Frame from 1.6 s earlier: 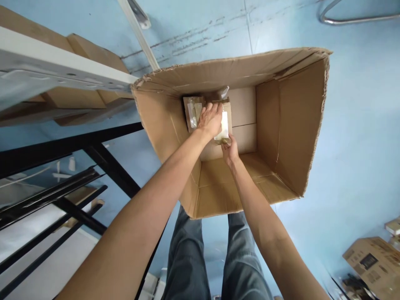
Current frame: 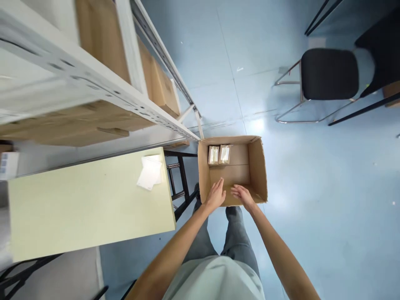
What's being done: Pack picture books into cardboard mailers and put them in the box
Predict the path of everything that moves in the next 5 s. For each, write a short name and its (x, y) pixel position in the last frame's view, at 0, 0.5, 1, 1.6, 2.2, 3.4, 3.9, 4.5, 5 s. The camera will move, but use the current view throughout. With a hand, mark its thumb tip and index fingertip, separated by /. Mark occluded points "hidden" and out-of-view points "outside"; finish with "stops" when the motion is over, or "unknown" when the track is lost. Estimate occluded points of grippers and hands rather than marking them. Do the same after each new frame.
left hand: (224, 190)/(225, 178) (208, 227)/(210, 210) outside outside outside outside outside outside outside
right hand: (234, 185)/(234, 185) (231, 217)/(231, 208) outside outside outside outside outside outside outside

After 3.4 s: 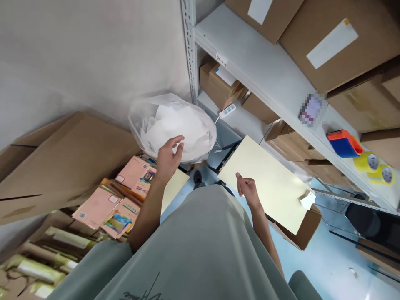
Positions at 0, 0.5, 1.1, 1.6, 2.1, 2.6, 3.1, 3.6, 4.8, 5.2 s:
pink picture book with tree cover: (96, 207) (96, 207) (96, 207) (97, 208) (113, 211) (115, 219) (134, 202) (264, 199) (315, 188) (323, 190)
left hand: (184, 140)/(184, 134) (160, 161)/(162, 154) (150, 217)/(149, 209) (119, 213)/(104, 201) (120, 211)/(113, 199) (116, 215)/(114, 201) (128, 204)/(132, 198) (262, 195)/(253, 186) (311, 187)/(297, 180) (314, 201)/(307, 188)
right hand: (235, 172)/(241, 194) (220, 170)/(233, 187) (198, 185)/(217, 192) (173, 200)/(195, 208) (143, 218)/(169, 227) (143, 228)/(168, 236) (182, 216)/(192, 230) (266, 199)/(260, 193) (316, 191)/(304, 185) (311, 194)/(298, 186)

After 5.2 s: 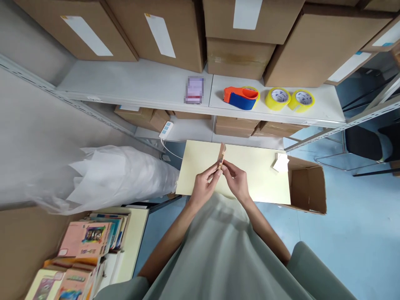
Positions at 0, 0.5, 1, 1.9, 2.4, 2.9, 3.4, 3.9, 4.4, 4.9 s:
pink picture book with tree cover: (221, 156) (219, 169) (215, 167) (217, 169) (217, 169) (219, 176) (218, 170) (216, 173) stops
left hand: (223, 171)/(224, 161) (210, 170)/(210, 168) (206, 171)/(206, 168) (208, 174)/(204, 165) (209, 175)/(204, 168) (207, 175)/(206, 178) (208, 175)/(202, 178) (207, 177)/(205, 174) (206, 170)/(204, 178) (205, 169)/(207, 172)
right hand: (221, 166)/(218, 163) (226, 171)/(228, 178) (226, 168)/(222, 163) (228, 173)/(221, 172) (229, 172)/(229, 171) (231, 173)/(230, 173) (229, 172)/(229, 166) (226, 174)/(225, 172) (225, 172)/(227, 178) (226, 173)/(222, 172)

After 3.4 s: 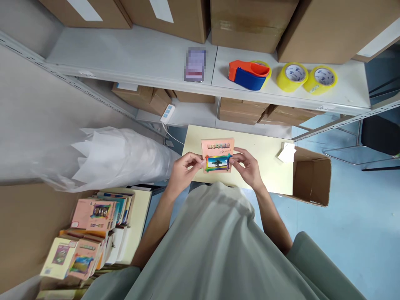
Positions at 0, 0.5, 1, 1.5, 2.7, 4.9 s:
pink picture book with tree cover: (217, 156) (216, 159) (215, 159) (213, 157) (197, 161) hidden
left hand: (207, 161)/(201, 164) (205, 163)/(205, 160) (205, 155)/(203, 164) (204, 154)/(206, 158) (203, 162)/(203, 158) (163, 151)/(170, 148)
right hand: (230, 159)/(230, 153) (227, 161)/(226, 159) (225, 158)/(227, 165) (226, 159)/(223, 158) (203, 174)/(200, 175) unknown

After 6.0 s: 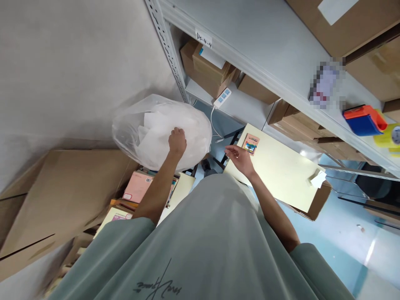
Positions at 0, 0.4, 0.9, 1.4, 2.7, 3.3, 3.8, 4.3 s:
white foam wrapping sheet: (176, 131) (180, 135) (229, 135) (292, 156) (280, 171) stops
left hand: (189, 139)/(186, 133) (192, 142)/(196, 139) (231, 172)/(219, 143) (250, 152)/(235, 131) (257, 163)/(259, 157) (267, 175)/(272, 161) (264, 178)/(271, 160) (264, 179)/(266, 162)
right hand: (225, 150)/(223, 150) (217, 147)/(216, 143) (245, 136)/(246, 140) (320, 164)/(313, 167) (288, 181)/(286, 182) (267, 174)/(273, 161) (278, 178)/(284, 167) (270, 178)/(274, 167)

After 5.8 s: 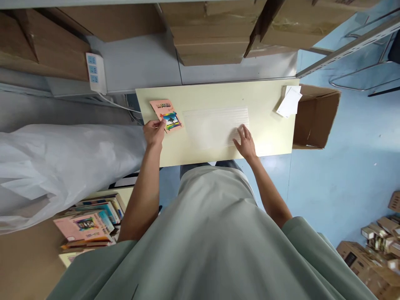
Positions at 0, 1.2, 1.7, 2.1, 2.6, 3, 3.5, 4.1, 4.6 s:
pink picture book with tree cover: (166, 116) (227, 126) (226, 126) (226, 127) (225, 126) (224, 126) (224, 127) (223, 125) (218, 126)
white foam wrapping sheet: (216, 128) (216, 128) (216, 126) (215, 125) (211, 125) (210, 126) (210, 127) (207, 126) (202, 127)
left hand: (166, 119)/(164, 123) (220, 132)/(219, 133) (220, 133)/(219, 134) (219, 133)/(218, 134) (221, 132)/(218, 134) (223, 136)/(217, 132) (226, 134)/(226, 134) (229, 138)/(225, 135) (220, 138)/(219, 138)
right hand: (234, 139)/(236, 128) (236, 136)/(236, 137) (247, 137)/(247, 138) (237, 136)/(237, 130) (228, 140)/(224, 131) (228, 144)/(221, 131) (231, 116)/(232, 118) (230, 115)/(225, 110) (220, 115)/(221, 115)

